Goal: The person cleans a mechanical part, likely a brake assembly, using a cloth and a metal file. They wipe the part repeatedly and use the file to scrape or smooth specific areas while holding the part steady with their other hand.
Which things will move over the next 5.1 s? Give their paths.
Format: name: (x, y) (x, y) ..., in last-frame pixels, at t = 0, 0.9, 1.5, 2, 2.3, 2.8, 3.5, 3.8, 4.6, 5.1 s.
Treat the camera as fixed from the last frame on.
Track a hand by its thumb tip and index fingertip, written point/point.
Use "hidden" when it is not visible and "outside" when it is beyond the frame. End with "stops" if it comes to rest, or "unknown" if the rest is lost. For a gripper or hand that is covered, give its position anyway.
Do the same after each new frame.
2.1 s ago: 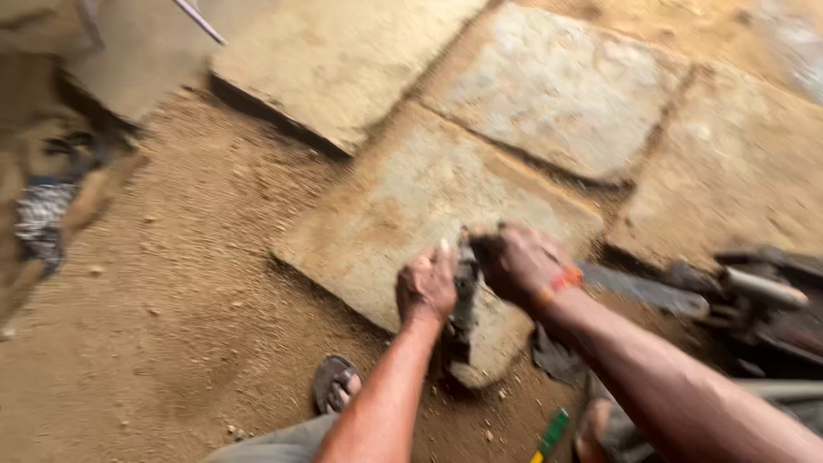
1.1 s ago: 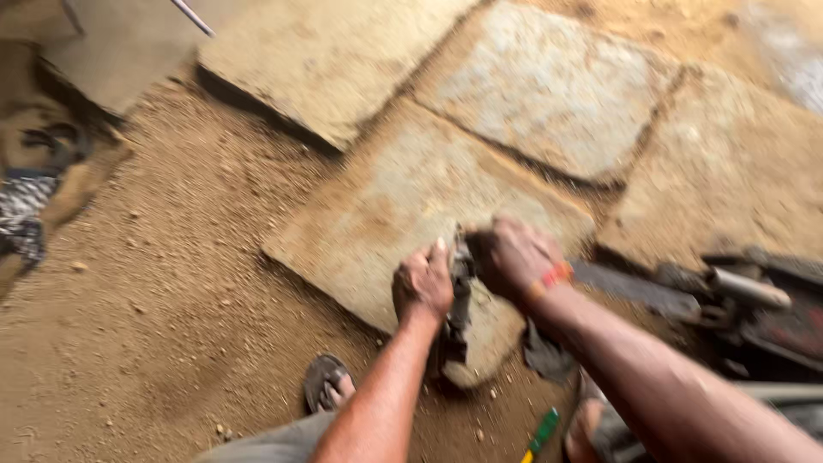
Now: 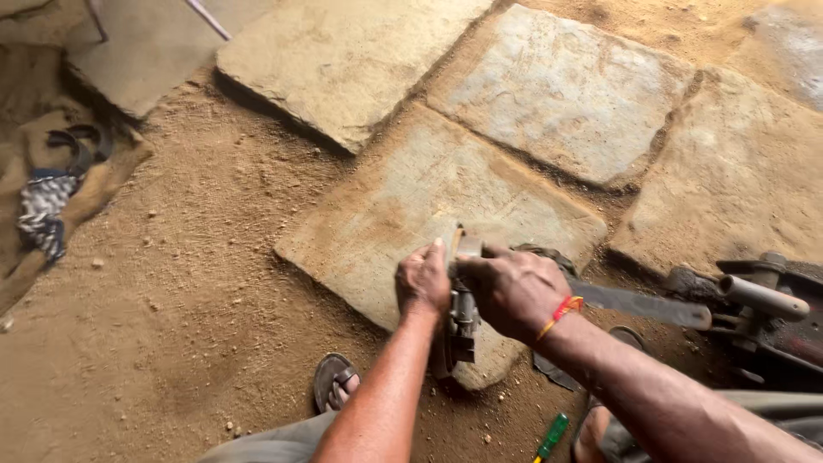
round metal brake assembly: (459, 309) (450, 303) (443, 289) (458, 295) (461, 310) (460, 310) (460, 305) (460, 303) (462, 303) (467, 302)
flat metal file: (610, 298) (590, 296) (590, 312) (620, 349) (617, 315) (610, 298) (600, 304) (600, 303) (610, 302) (605, 287)
left hand: (430, 238)/(443, 266) (422, 231)/(437, 256) (408, 232)/(418, 241) (423, 236)/(430, 267) (445, 247)/(452, 268) (444, 246)/(450, 270) (446, 241)/(452, 263) (442, 238)/(445, 255) (440, 238)/(447, 252) (444, 239)/(458, 262)
right hand: (469, 271)/(456, 269) (456, 261)/(447, 256) (453, 318)/(442, 289) (479, 284)/(475, 270) (487, 253)/(488, 248) (476, 247)/(476, 245) (475, 248)/(474, 241) (471, 243)/(466, 240) (472, 261)/(475, 266) (482, 237)/(485, 234)

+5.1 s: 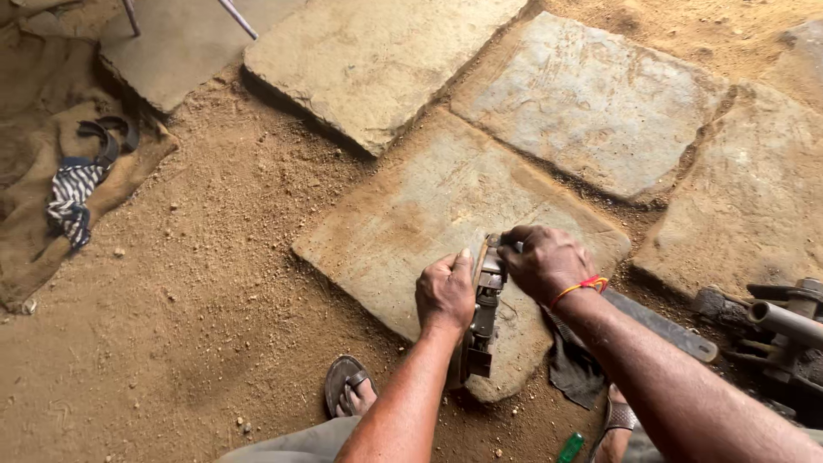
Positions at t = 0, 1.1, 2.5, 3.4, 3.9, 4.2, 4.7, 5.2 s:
flat metal file: (628, 306) (630, 313) (641, 352) (632, 294) (642, 294) (642, 303) (639, 323) (618, 314)
left hand: (462, 249)/(474, 273) (462, 251)/(467, 271) (454, 248)/(466, 266) (465, 259)/(471, 289) (469, 258)/(472, 285) (469, 255)/(468, 277) (470, 254)/(469, 265) (456, 251)/(457, 272)
right hand: (500, 249)/(504, 246) (495, 256)/(496, 251) (487, 307)/(476, 305) (496, 246)/(505, 245) (507, 256)/(515, 263) (494, 255)/(501, 253) (501, 266)/(501, 268) (491, 269)/(483, 266)

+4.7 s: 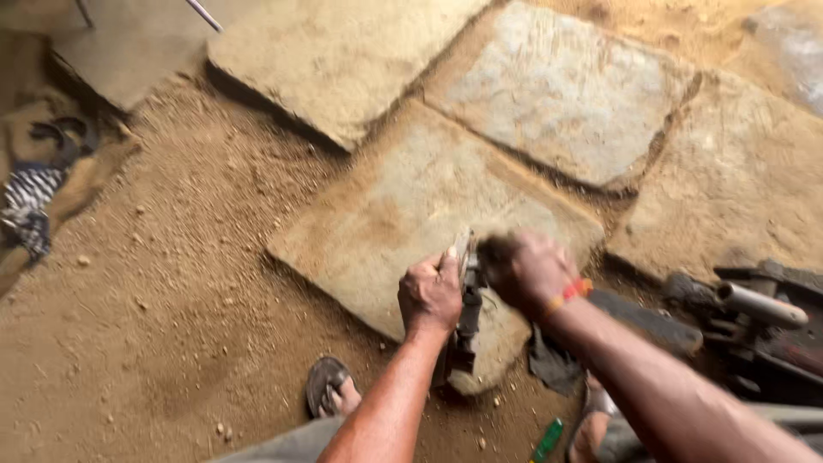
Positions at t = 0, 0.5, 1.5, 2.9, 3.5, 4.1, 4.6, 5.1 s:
round metal brake assembly: (467, 311) (456, 308) (449, 305) (454, 311) (454, 308) (455, 280) (455, 308) (467, 298)
flat metal file: (620, 309) (599, 302) (592, 338) (602, 299) (586, 311) (587, 315) (599, 331) (637, 320)
left hand: (453, 247)/(452, 258) (438, 245)/(441, 265) (422, 234)/(437, 264) (437, 242)/(450, 260) (435, 231)/(435, 243) (454, 275)/(431, 261) (452, 278)/(431, 262) (451, 248)/(458, 248)
right hand: (484, 258)/(484, 259) (473, 261)/(466, 259) (452, 289)/(450, 294) (464, 255)/(462, 250) (463, 251)/(454, 247) (456, 258)/(459, 250) (465, 262)/(471, 249) (490, 242)/(493, 234)

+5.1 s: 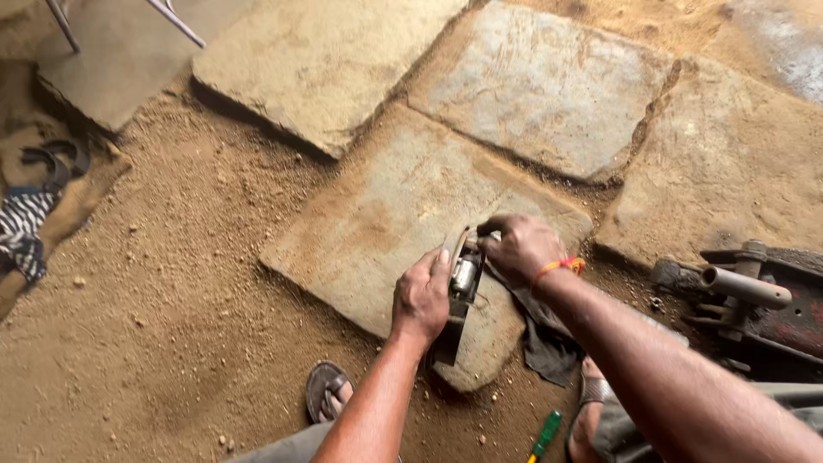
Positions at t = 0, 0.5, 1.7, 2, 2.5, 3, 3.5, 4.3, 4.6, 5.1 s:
round metal brake assembly: (459, 298) (458, 300) (452, 309) (453, 304) (455, 308) (454, 295) (447, 292) (450, 300) (450, 307) (441, 328)
flat metal file: (628, 311) (601, 281) (585, 314) (579, 303) (589, 306) (587, 284) (577, 304) (590, 316) (592, 281) (584, 322)
left hand: (441, 249)/(449, 249) (439, 242)/(454, 250) (425, 233)/(434, 229) (424, 234)/(432, 234) (430, 242)/(440, 249) (429, 240)/(444, 249) (416, 233)/(429, 235) (424, 238)/(437, 244) (424, 258)/(438, 254) (449, 289)/(412, 272)
right hand: (480, 241)/(483, 234) (457, 242)/(469, 244) (450, 261)/(439, 238) (447, 248)/(443, 233) (454, 268)/(449, 247) (457, 238)/(458, 231) (449, 281)/(437, 266) (458, 280)/(446, 272) (461, 246)/(459, 242) (451, 277)/(452, 266)

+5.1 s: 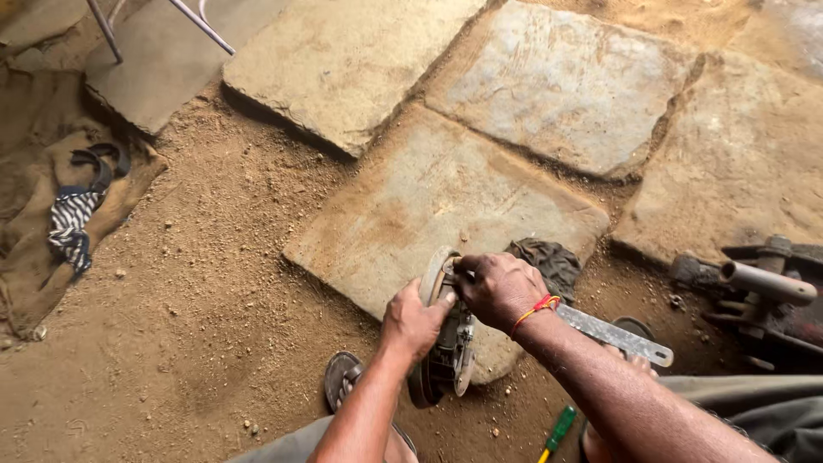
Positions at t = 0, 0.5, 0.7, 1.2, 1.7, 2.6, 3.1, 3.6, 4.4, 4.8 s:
round metal brake assembly: (446, 328) (449, 302) (448, 316) (449, 308) (465, 295) (456, 300) (458, 303) (451, 306) (447, 310) (443, 317)
flat metal file: (586, 323) (586, 323) (583, 324) (599, 324) (568, 292) (582, 300) (589, 298) (588, 302) (578, 302) (574, 301)
left hand: (454, 289)/(418, 273) (450, 300)/(440, 270) (449, 300)/(430, 257) (447, 285)/(436, 281) (460, 286)/(450, 281) (453, 279)/(443, 284) (451, 283)/(442, 285) (446, 278)/(435, 283) (436, 278)/(430, 272) (415, 262)/(427, 265)
right hand: (454, 278)/(456, 267) (461, 264)/(465, 251) (448, 283)/(450, 267) (479, 255)/(484, 247) (479, 248)/(478, 245) (456, 255)/(463, 255) (460, 255)/(465, 250) (450, 270)/(452, 255) (446, 279)/(442, 261) (448, 275)/(451, 265)

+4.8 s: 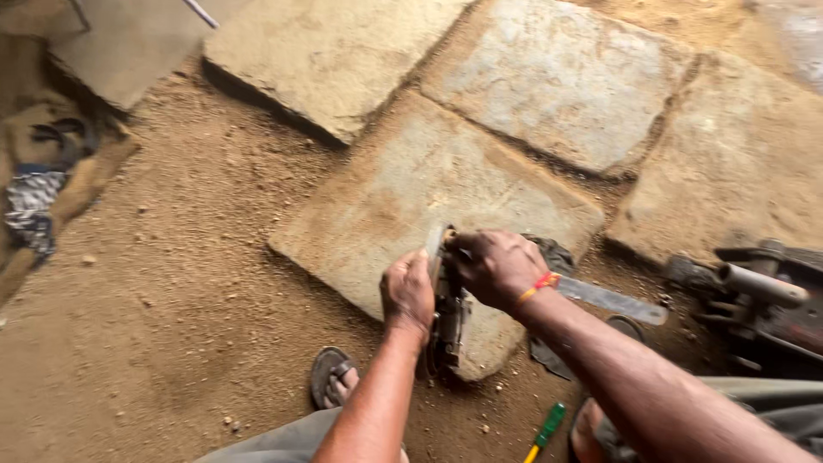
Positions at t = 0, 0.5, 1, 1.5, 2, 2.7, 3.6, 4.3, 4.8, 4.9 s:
round metal brake assembly: (446, 304) (444, 305) (442, 304) (439, 295) (442, 294) (446, 290) (448, 286) (449, 287) stops
flat metal file: (581, 291) (580, 315) (588, 379) (541, 302) (548, 307) (576, 341) (572, 349) (562, 315) (510, 298) (501, 302)
dark dirty cloth: (553, 257) (553, 257) (553, 257) (546, 259) (540, 261) (526, 296) (519, 294) (520, 283) (426, 182) (408, 204)
left hand: (420, 246)/(431, 250) (415, 243)/(426, 250) (400, 255)/(417, 262) (397, 250)/(413, 256) (405, 245)/(421, 249) (412, 243)/(427, 249) (418, 240)/(432, 248) (416, 241)/(434, 252) (423, 245)/(434, 258) (420, 245)/(429, 249)
right hand: (453, 261)/(456, 251) (441, 299)/(432, 281) (518, 285)/(532, 279) (534, 314)/(545, 309) (548, 320)/(550, 312) (565, 270)/(567, 271) (550, 277)/(567, 286) (534, 251)/(548, 248) (449, 225)/(451, 221) (445, 231)/(450, 224)

